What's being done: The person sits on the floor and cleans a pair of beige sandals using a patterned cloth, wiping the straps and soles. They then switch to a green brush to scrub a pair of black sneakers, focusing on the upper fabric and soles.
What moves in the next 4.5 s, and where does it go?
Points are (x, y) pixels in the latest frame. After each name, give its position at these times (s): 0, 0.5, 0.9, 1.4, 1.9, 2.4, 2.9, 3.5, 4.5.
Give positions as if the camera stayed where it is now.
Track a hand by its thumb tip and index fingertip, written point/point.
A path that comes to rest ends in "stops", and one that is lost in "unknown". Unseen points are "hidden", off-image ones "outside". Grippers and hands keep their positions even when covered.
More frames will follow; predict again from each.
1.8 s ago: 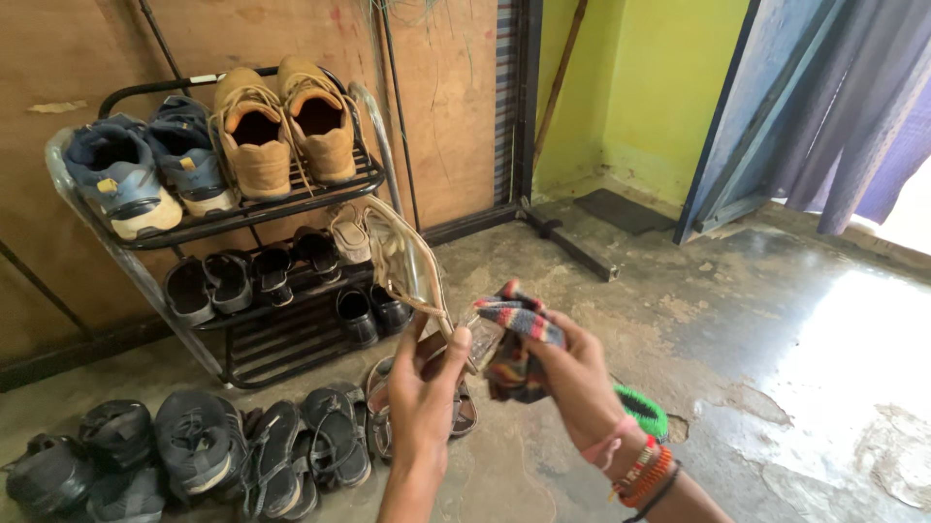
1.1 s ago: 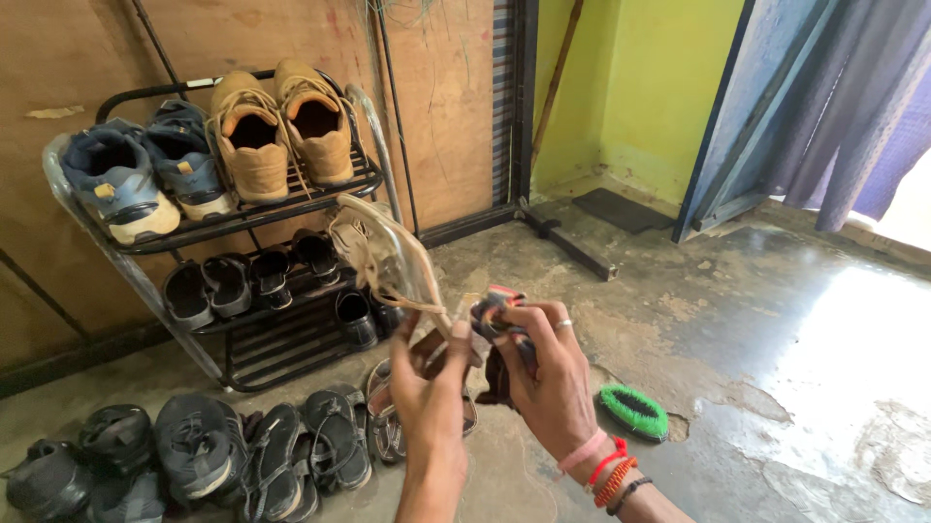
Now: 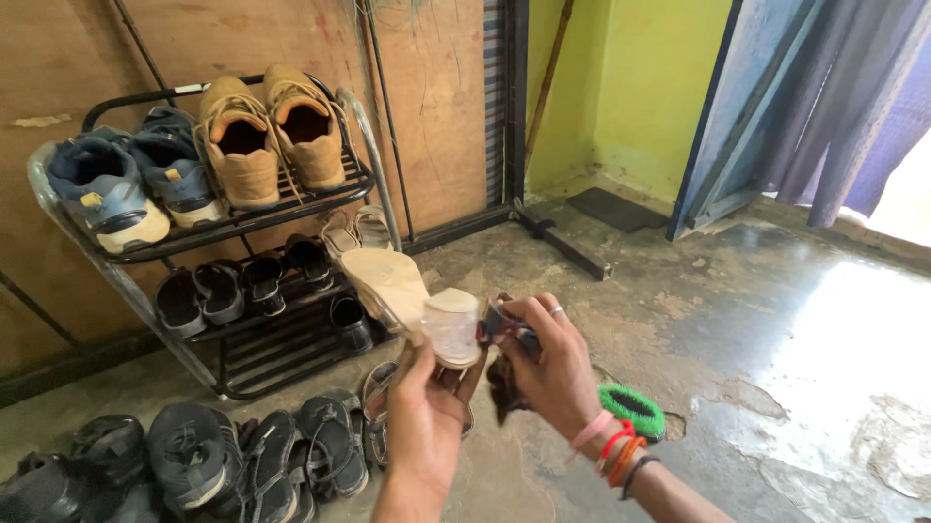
beige heeled sandal: (407, 301) (401, 300) (386, 294) (364, 299) (366, 304) (372, 259) (379, 224) (382, 228) (374, 231)
striped patterned cloth: (508, 353) (507, 351) (509, 363) (536, 344) (520, 394) stops
left hand: (427, 337)/(436, 314) (409, 334)/(428, 314) (417, 338)/(419, 313) (396, 346)/(386, 325) (399, 340)/(369, 330) (372, 299)/(360, 276) (371, 258)/(364, 232) (359, 276)/(350, 238) (409, 286)/(394, 242)
right hand: (500, 330)/(507, 305) (496, 321)/(509, 295) (473, 328)/(483, 316) (519, 304)/(531, 290) (407, 382)/(417, 328) (391, 290)/(391, 287) (384, 236)/(382, 241) (386, 227)/(394, 234) (403, 263)/(407, 253)

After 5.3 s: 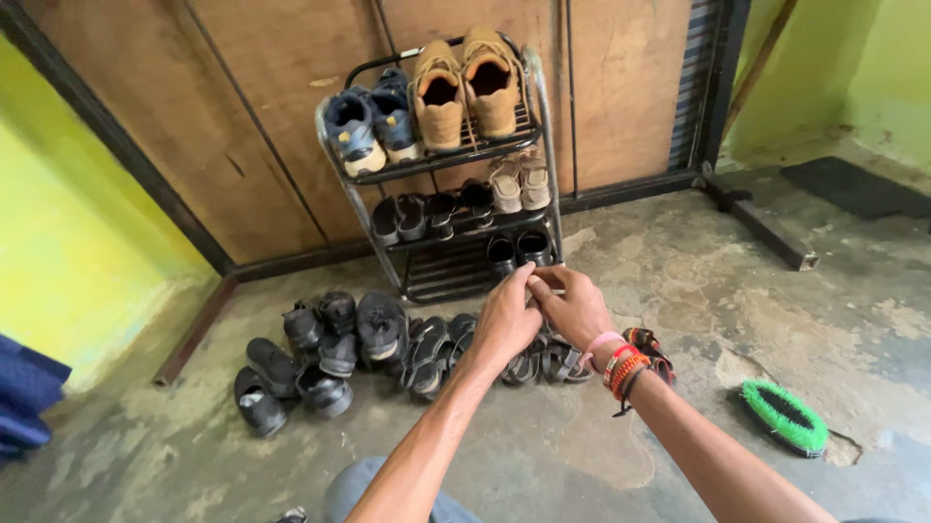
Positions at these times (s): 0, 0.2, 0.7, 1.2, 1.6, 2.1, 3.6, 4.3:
green scrub brush: (783, 417) (783, 417) (783, 417) (783, 417) (783, 417) (783, 417) (783, 417) (749, 409)
black knit sneaker: (380, 327) (380, 327) (380, 327) (380, 327) (380, 327) (369, 327) (583, 386) (570, 418)
black knit sneaker: (337, 350) (337, 350) (337, 350) (337, 350) (337, 350) (316, 349) (526, 367) (514, 391)
left hand: (534, 299)/(529, 261) (557, 311)/(555, 274) (535, 324)/(537, 288) (459, 351)/(461, 317) (372, 359)/(357, 328) (327, 361)/(314, 345) (578, 433)/(571, 409) (583, 436)/(572, 455)
right hand: (534, 280)/(535, 275) (558, 292)/(562, 285) (540, 308)/(543, 300) (461, 335)/(468, 323) (388, 349)/(398, 336) (347, 364)/(359, 331) (635, 402)/(633, 375) (734, 414)/(762, 389)

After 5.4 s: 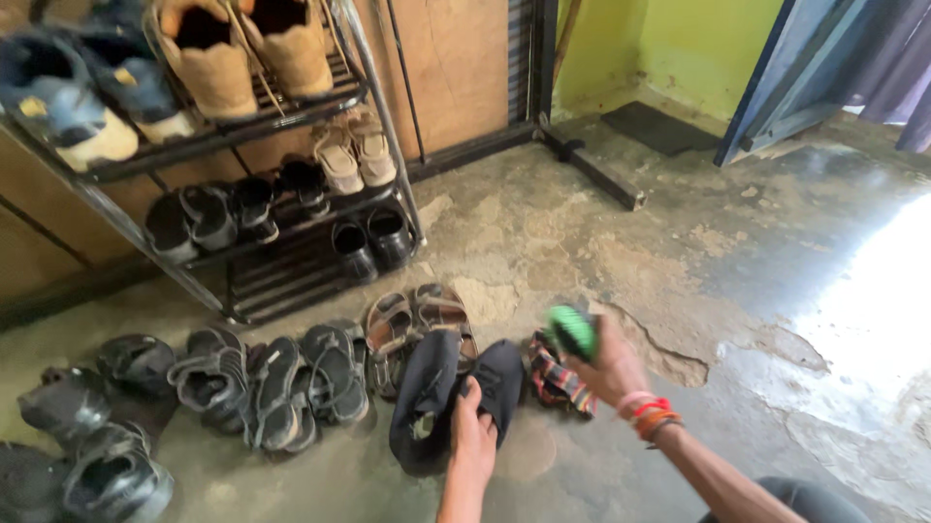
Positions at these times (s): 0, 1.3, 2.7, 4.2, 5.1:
green scrub brush: (575, 333) (509, 370) (477, 408) (496, 377) (519, 208)
black knit sneaker: (496, 389) (484, 401) (488, 389) (486, 411) (375, 258)
left hand: (471, 382)/(478, 381) (449, 391)/(478, 391) (435, 402)/(475, 399) (457, 400)/(470, 396) (451, 311)/(449, 264)
right hand: (571, 359)/(595, 329) (502, 397)/(491, 362) (477, 432)/(463, 393) (489, 399)/(503, 361) (506, 264)/(503, 165)

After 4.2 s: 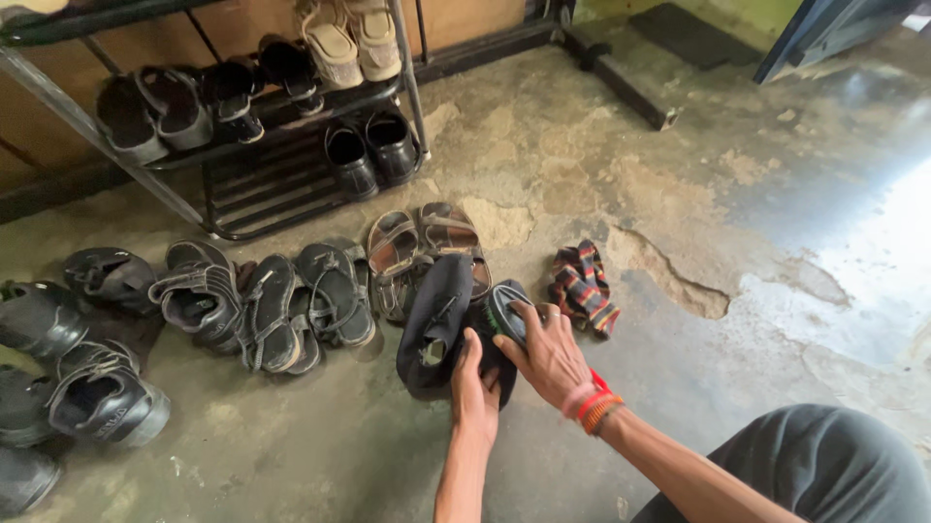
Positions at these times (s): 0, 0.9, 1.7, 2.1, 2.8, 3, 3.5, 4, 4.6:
green scrub brush: (509, 312) (668, 74) outside (566, 11) (574, 91) outside (581, 16) (572, 116) outside
black knit sneaker: (499, 349) (412, 161) (430, 127) (417, 155) (508, 104) (521, 110) (448, 79) (451, 73) (415, 156)
left hand: (468, 337)/(478, 331) (511, 239)/(506, 176) (530, 191)/(499, 157) (550, 202)/(493, 182) (383, 17)/(565, 22) (361, 62)/(537, 22) (277, 14)/outside (291, 66)/(464, 18) (444, 156)/(496, 238)
right hand: (505, 336)/(521, 297) (626, 170)/outside (598, 50)/outside (587, 130)/(565, 2) (569, 200)/(602, 40) (598, 38)/outside (545, 153)/outside (534, 212)/(594, 49) (600, 66)/outside

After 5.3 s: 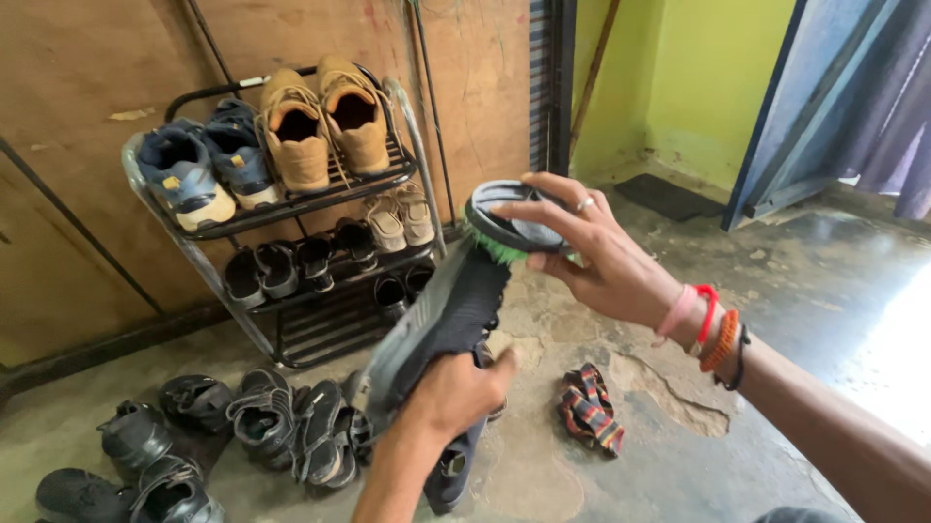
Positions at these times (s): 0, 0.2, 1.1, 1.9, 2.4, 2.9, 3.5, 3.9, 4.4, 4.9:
green scrub brush: (516, 221) (499, 271) (517, 226) (513, 334) (507, 325) (515, 404) (549, 286) (573, 269) (587, 273) (601, 303)
black knit sneaker: (439, 323) (413, 344) (471, 301) (440, 299) (445, 295) (443, 290) (493, 321) (450, 336) (452, 342) (506, 329)
left hand: (519, 350)/(487, 308) (517, 327)/(494, 340) (402, 282)/(480, 252) (366, 281)/(446, 254) (372, 274)/(452, 251) (343, 266)/(428, 224) (426, 285)/(494, 258) (515, 362)/(494, 334) (520, 368)/(494, 308) (599, 356)/(595, 326)
right hand: (522, 288)/(486, 237) (516, 330)/(478, 275) (509, 279)/(519, 216) (508, 379)/(512, 312) (505, 367)/(512, 296) (521, 424)/(545, 374) (544, 296)/(567, 254) (567, 308)/(578, 251) (582, 303)/(588, 246) (617, 292)/(576, 295)

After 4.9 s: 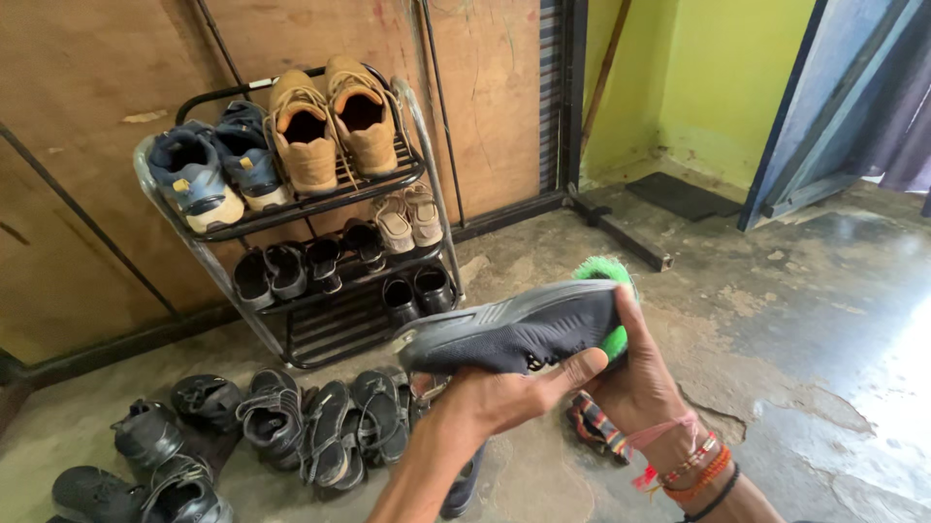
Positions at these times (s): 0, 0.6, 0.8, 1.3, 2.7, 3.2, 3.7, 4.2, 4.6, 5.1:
green scrub brush: (608, 302) (594, 301) (575, 324) (615, 278) (560, 308) (558, 329) (528, 272) (510, 313) (530, 305) (586, 368)
black knit sneaker: (509, 331) (500, 340) (550, 397) (574, 329) (519, 289) (509, 305) (470, 329) (454, 322) (506, 342) (494, 347)
left hand: (606, 360)/(601, 327) (598, 414)/(570, 383) (647, 511)/(591, 452) (546, 272)/(555, 317) (454, 295)/(535, 266) (433, 301)/(525, 286) (567, 376)/(546, 379) (535, 414)/(543, 404) (549, 445)/(560, 443) (531, 443)/(546, 437)
right hand: (625, 291)/(582, 293) (587, 353)/(593, 270) (591, 378)/(538, 312) (601, 326)/(575, 264) (542, 344)/(565, 283) (528, 369)/(547, 304) (509, 298)/(507, 253) (496, 341)/(486, 287) (521, 340)/(516, 286) (568, 392)/(567, 333)

